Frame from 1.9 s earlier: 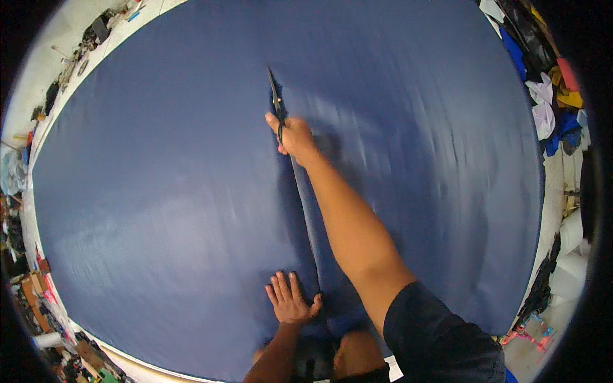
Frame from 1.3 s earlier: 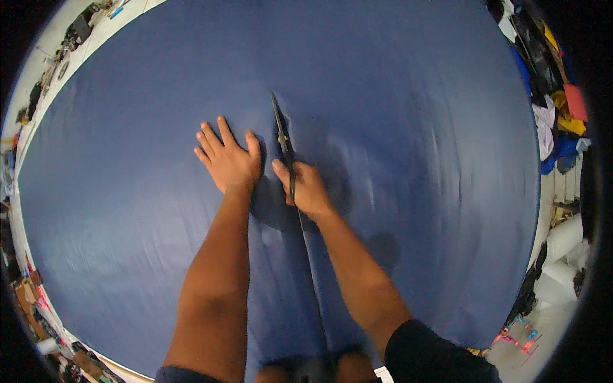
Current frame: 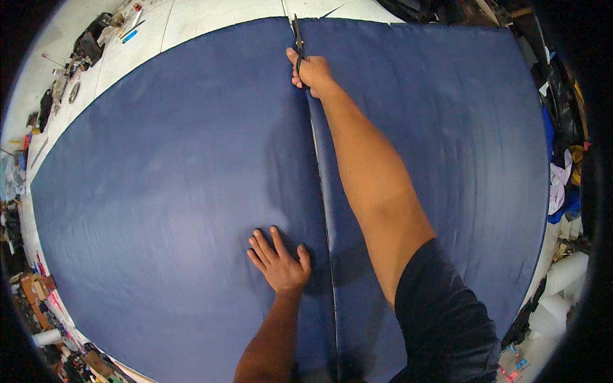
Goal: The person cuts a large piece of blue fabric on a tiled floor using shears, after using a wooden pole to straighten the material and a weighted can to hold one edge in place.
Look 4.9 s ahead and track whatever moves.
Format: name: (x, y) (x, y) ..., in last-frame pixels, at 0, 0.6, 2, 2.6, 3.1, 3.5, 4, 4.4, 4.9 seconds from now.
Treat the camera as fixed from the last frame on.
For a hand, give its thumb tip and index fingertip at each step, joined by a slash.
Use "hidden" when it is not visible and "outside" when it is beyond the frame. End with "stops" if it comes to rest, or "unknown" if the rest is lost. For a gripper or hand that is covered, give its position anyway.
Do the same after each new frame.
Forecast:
black-handled fabric shears: (300, 48) (410, 320) outside outside stops
long blue fabric sheet: (441, 163) (441, 163) (441, 163) (436, 337) (455, 349) outside hidden hidden hidden
left hand: (297, 246)/(270, 230) (293, 235)/(267, 220) outside outside outside outside unknown
right hand: (285, 52)/(294, 74) (391, 324)/(410, 320) outside (362, 382)/(368, 375) outside outside unknown

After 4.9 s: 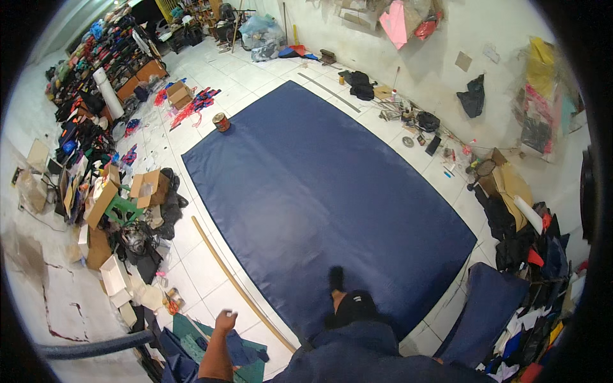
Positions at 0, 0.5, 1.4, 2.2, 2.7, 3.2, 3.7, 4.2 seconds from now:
long blue fabric sheet: (484, 311) (449, 265) (347, 174) (254, 127) (243, 107) (235, 109) (244, 128) (251, 154)
left hand: (237, 313)/(231, 311) (214, 316)/(217, 319) (150, 164)/(151, 167) (168, 76)/(169, 78) (204, 82)/(208, 83) (217, 80)/(219, 82) (243, 96)/(244, 97) (263, 108)/(268, 109)
right hand: (419, 353)/(423, 352) (386, 284)/(389, 285) (275, 163)/(278, 166) (217, 120)/(219, 125) (206, 104)/(209, 108) (205, 103)/(207, 107) (206, 128)/(208, 133) (203, 149)/(198, 155)

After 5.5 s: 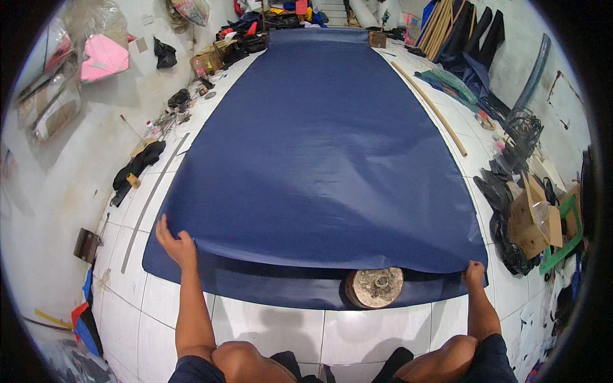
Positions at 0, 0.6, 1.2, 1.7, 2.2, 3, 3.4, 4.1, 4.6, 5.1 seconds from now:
long blue fabric sheet: (321, 158) (307, 170) (311, 168) (318, 165) (350, 197) (379, 196) (391, 194) (392, 206) (377, 227) (349, 233)
red cement-filled weighted can: (374, 287) (374, 287) (374, 287) (369, 284) (371, 345) stops
left hand: (178, 237)/(161, 222) (172, 247)/(158, 234) (201, 262)/(202, 269) (254, 265)/(260, 276) (254, 281)/(255, 288) (227, 274)/(229, 279) (229, 280)/(225, 283) (229, 286)/(224, 289) (231, 287)/(228, 296) (240, 291)/(236, 298)
right hand: (468, 262)/(467, 263) (461, 268)/(462, 267) (454, 263)/(462, 261) (371, 291)/(380, 279) (367, 349)/(373, 338) (462, 264)/(461, 274) (474, 268)/(480, 272) (476, 279)/(477, 283) (476, 276)/(483, 273) (402, 308)/(399, 298)

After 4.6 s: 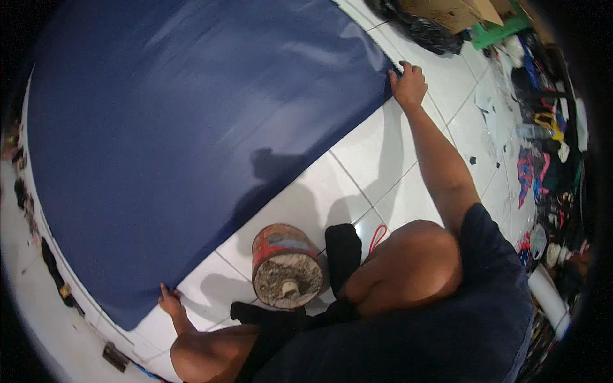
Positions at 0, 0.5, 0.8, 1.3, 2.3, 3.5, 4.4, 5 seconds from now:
long blue fabric sheet: (187, 115) (170, 148) (152, 166) (109, 204) (91, 153) (182, 90) stops
red cement-filled weighted can: (286, 268) (286, 268) (286, 268) (286, 268) (286, 268) (250, 218) (234, 184) (234, 184)
left hand: (160, 283)/(167, 290) (167, 280)/(172, 287) (166, 278)/(174, 284) (138, 313)/(134, 324) (203, 266)/(189, 256) (197, 268)/(184, 254) (218, 361)/(220, 340) outside
right hand: (388, 75)/(398, 67) (299, 179)/(286, 169) (303, 174)/(291, 162) (307, 173)/(298, 156) (301, 175)/(295, 160) (257, 232)/(263, 210) (183, 330)/(184, 294) (66, 362)/(72, 359)

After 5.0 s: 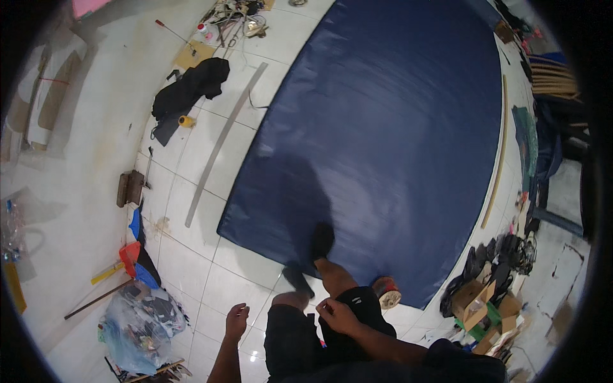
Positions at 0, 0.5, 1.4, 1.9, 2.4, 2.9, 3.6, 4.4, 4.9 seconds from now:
left hand: (247, 308)/(245, 306) (242, 188)/(241, 187) (198, 202)/(193, 203) (223, 171)/(222, 170) (258, 160)/(251, 158) (383, 117)/(376, 117) (527, 59)/(521, 56) (531, 51)/(526, 49) (524, 88)/(519, 88)
right hand: (318, 310)/(320, 309) (281, 215)/(283, 220) (270, 177)/(272, 188) (314, 186)/(317, 190) (440, 259)/(415, 260) (494, 207)/(487, 213) (506, 209)/(502, 214) (540, 142)/(538, 144) (554, 125)/(552, 127)

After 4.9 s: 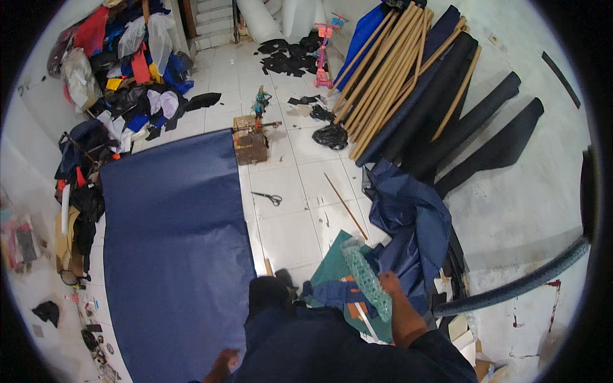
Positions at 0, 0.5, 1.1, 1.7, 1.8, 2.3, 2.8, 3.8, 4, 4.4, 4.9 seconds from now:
long wooden pole: (268, 268) (268, 268) (268, 268) (268, 268) (268, 268) (268, 268) (296, 331) (273, 328) (269, 329) (225, 339) (167, 254)
left hand: (243, 351)/(240, 354) (226, 246)/(228, 248) (283, 240)/(285, 243) (244, 285)/(245, 286) (258, 297)/(257, 305) (260, 291)/(258, 304) (280, 310)/(286, 313) (263, 314)/(266, 322) stops
right hand: (379, 276)/(379, 278) (291, 228)/(293, 225) (276, 177)/(282, 173) (242, 219)/(235, 222) (244, 235)/(236, 241) (253, 231)/(243, 237) (266, 263)/(258, 270) (249, 253)/(243, 260) (247, 259)/(240, 266) (228, 279)/(220, 282) (217, 226)/(209, 222)

